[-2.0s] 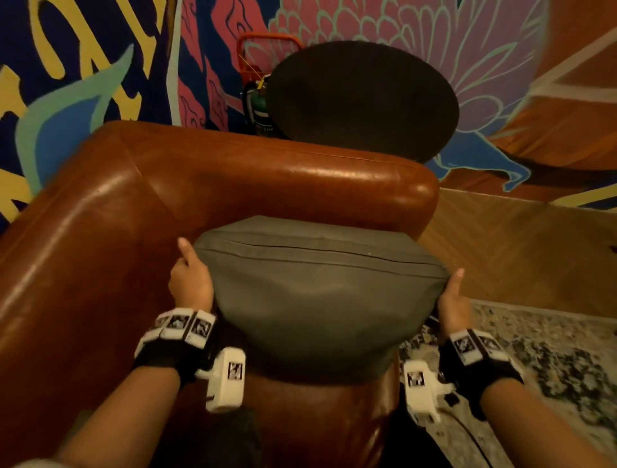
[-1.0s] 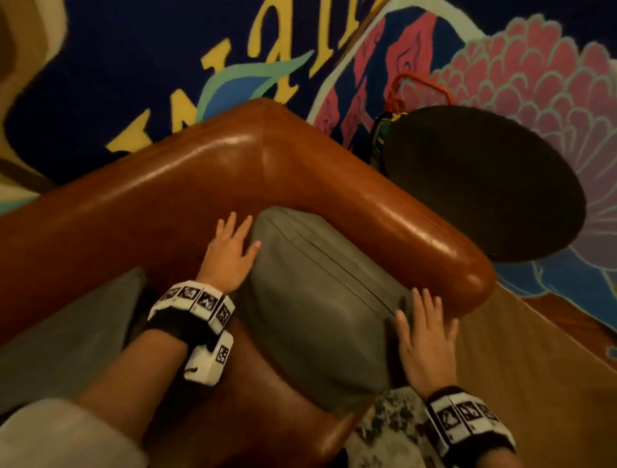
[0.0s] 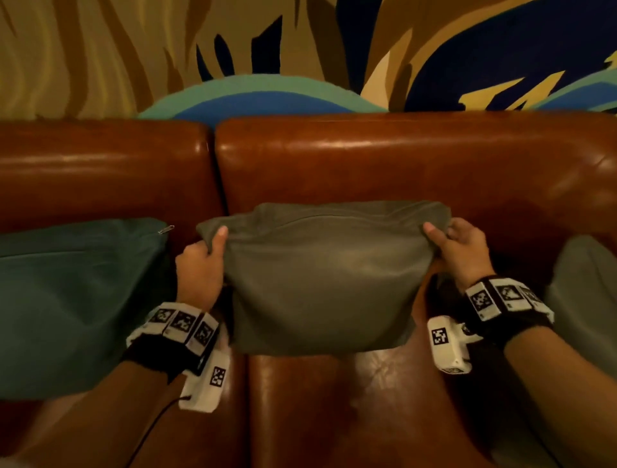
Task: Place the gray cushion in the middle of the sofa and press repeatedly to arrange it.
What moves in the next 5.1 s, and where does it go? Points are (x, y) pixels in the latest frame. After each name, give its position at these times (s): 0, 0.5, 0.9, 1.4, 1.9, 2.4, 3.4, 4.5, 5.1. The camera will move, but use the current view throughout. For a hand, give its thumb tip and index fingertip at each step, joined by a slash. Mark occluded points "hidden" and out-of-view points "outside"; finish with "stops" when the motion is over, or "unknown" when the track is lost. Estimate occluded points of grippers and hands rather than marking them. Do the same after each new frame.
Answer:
gray cushion: (323, 278) (332, 270) (328, 257) (324, 260) (333, 269) (349, 270) (342, 272) (335, 268) (328, 268)
left hand: (223, 227)/(224, 248) (310, 323)/(315, 273) (312, 288)/(310, 240) (292, 303)/(292, 248) (202, 220)/(182, 220) (239, 229)/(231, 233) (246, 240)/(243, 251) (346, 231)/(335, 207) (332, 234)/(325, 213)
right hand: (422, 228)/(423, 227) (351, 285)/(348, 248) (345, 260)/(347, 220) (358, 286)/(345, 247) (432, 210)/(433, 217) (287, 241)/(282, 214) (459, 227)/(442, 237) (366, 223)/(383, 184) (335, 228)/(325, 209)

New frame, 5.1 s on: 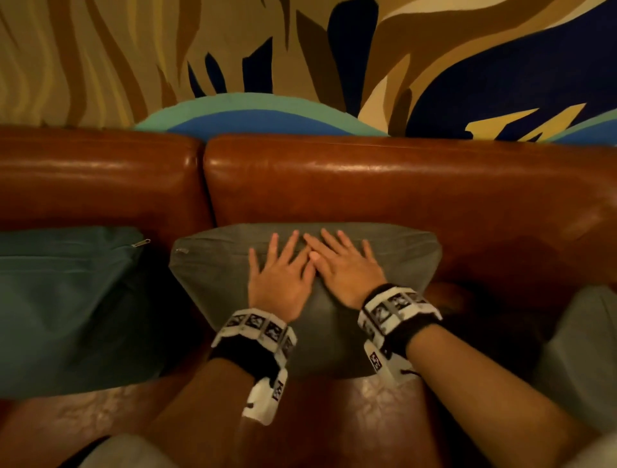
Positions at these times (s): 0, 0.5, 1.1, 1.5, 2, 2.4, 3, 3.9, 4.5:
gray cushion: (308, 294) (311, 299) (313, 300) (316, 301) (313, 301) (311, 299) (329, 301) (327, 298) (327, 295)
left hand: (312, 261)/(309, 238) (186, 248)/(171, 238) (185, 256)/(186, 269) (191, 242)/(189, 262) (175, 245)/(189, 273) (168, 242)/(184, 262) (199, 245)/(211, 273) (191, 251)/(191, 247) (148, 344)/(156, 358)
right hand: (315, 255)/(308, 233) (429, 244)/(431, 256) (431, 268)/(433, 288) (438, 236)/(436, 264) (436, 245)/(430, 277) (449, 252)/(428, 271) (463, 244)/(447, 270) (458, 245)/(449, 240) (385, 259)/(379, 264)

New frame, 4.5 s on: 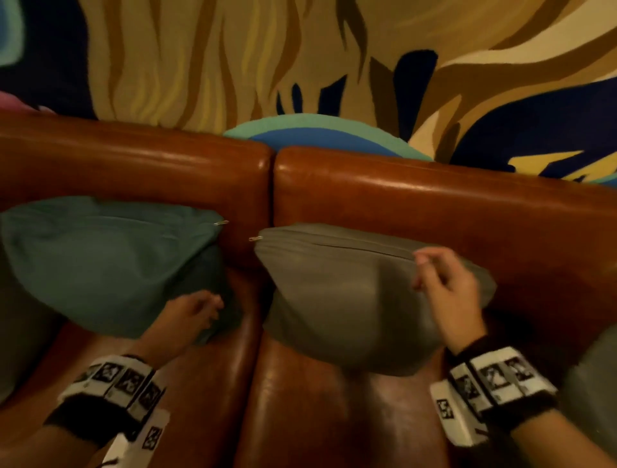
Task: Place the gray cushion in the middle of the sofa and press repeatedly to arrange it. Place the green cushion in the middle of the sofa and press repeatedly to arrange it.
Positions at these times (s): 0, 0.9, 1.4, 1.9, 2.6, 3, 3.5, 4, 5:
green cushion: (116, 265) (149, 248) (138, 259) (154, 247) (143, 256) (131, 260) (140, 262) (142, 268) (133, 270)
left hand: (216, 300)/(222, 310) (124, 266)/(121, 219) (74, 244)/(56, 219) (106, 213)/(89, 193) (135, 247)/(144, 226) (17, 189)/(33, 210) (18, 207)/(36, 223) (29, 219)/(40, 221) (20, 220)/(35, 228)
right hand: (420, 258)/(416, 259) (146, 280)/(160, 221) (168, 243)/(202, 233) (188, 218)/(205, 205) (156, 228)/(175, 210) (212, 208)/(227, 225) (219, 232)/(226, 243) (214, 255)/(232, 263) (212, 257)/(225, 249)

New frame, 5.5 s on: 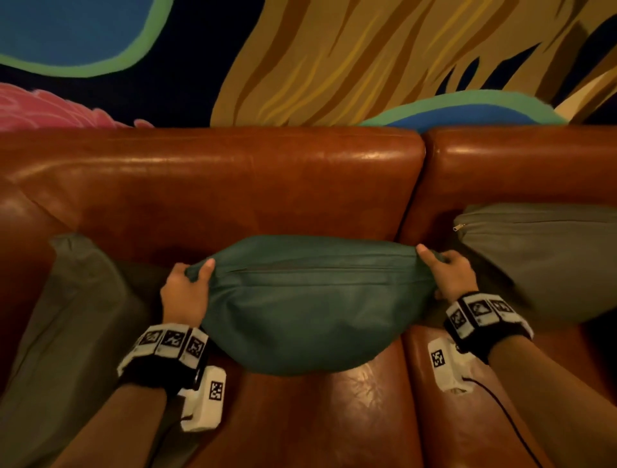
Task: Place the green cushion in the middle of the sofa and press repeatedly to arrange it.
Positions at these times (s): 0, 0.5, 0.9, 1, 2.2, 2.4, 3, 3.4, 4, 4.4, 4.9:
green cushion: (313, 302) (310, 300) (309, 303) (311, 302) (321, 286) (321, 287) (316, 278) (315, 279) (319, 284) (315, 284) (313, 285)
left hand: (209, 256)/(198, 269) (205, 270)/(200, 299) (200, 285)/(203, 306) (204, 281)/(208, 298) (227, 281)/(233, 280) (220, 287)/(221, 294) (260, 276)/(251, 249) (311, 301)/(306, 269) (203, 239)/(211, 261) (191, 233)/(199, 248) (200, 230)/(193, 249)
right hand: (415, 246)/(425, 258) (370, 248)/(376, 230) (334, 267)/(332, 245) (378, 253)/(381, 234) (417, 256)/(413, 251) (420, 258)/(428, 261) (369, 262)/(376, 237) (320, 289)/(322, 257) (438, 227)/(421, 244) (429, 225)/(423, 237) (430, 227)/(421, 240)

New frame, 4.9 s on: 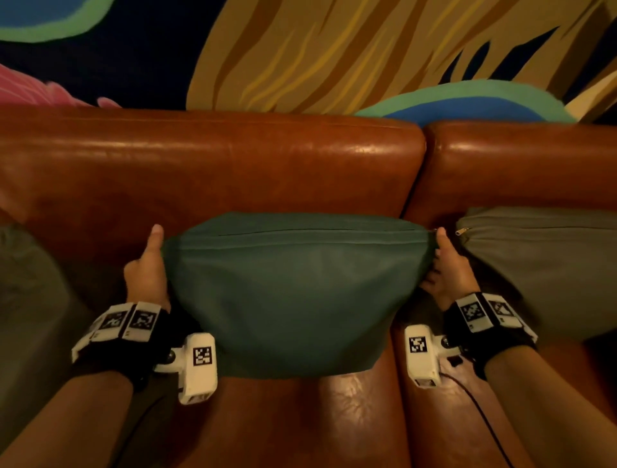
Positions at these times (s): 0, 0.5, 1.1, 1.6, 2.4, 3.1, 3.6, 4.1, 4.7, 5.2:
green cushion: (297, 292) (298, 291) (308, 287) (309, 286) (310, 289) (302, 275) (303, 286) (302, 293) (303, 283) (304, 285)
left hand: (166, 227)/(162, 248) (177, 258)/(188, 258) (181, 227)/(171, 220) (283, 204)/(288, 193) (244, 248)/(238, 244) (280, 276)/(275, 239) (246, 238)/(239, 217) (181, 233)/(176, 249) (173, 243)/(174, 244) (173, 261)/(183, 272)
right hand: (430, 230)/(419, 245) (420, 257)/(413, 256) (440, 228)/(432, 236) (328, 208)/(328, 191) (382, 251)/(381, 241) (347, 254)/(345, 225) (351, 230)/(353, 210) (423, 222)/(426, 233) (435, 245)/(431, 249) (416, 259)/(411, 272)

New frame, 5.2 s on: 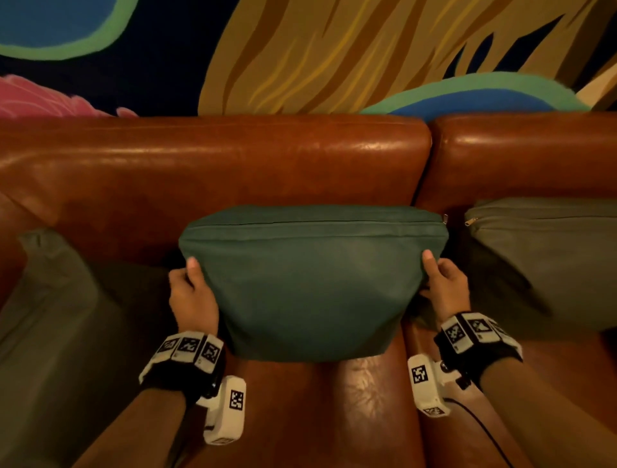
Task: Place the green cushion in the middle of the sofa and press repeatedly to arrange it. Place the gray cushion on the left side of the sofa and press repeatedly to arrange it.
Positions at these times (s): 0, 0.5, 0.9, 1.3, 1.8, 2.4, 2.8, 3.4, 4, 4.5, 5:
gray cushion: (56, 338) (56, 338) (56, 338) (56, 338) (56, 338) (56, 338) (56, 338) (56, 338) (56, 338) (56, 338) (42, 365)
left hand: (190, 259)/(199, 269) (187, 259)/(195, 268) (180, 259)/(173, 258) (296, 283)/(288, 251) (308, 288)/(304, 255) (298, 251)/(294, 219) (186, 234)/(178, 245) (179, 229)/(183, 246) (144, 421)/(160, 434) (105, 463)/(36, 435) (96, 401)/outside
right hand: (423, 253)/(418, 265) (432, 251)/(426, 264) (434, 250)/(447, 249) (306, 282)/(307, 250) (321, 269)/(324, 240) (315, 246)/(318, 217) (426, 232)/(440, 218) (438, 230)/(433, 240) (304, 351)/(305, 374) (40, 397)/(44, 306) (13, 400)/(9, 303)

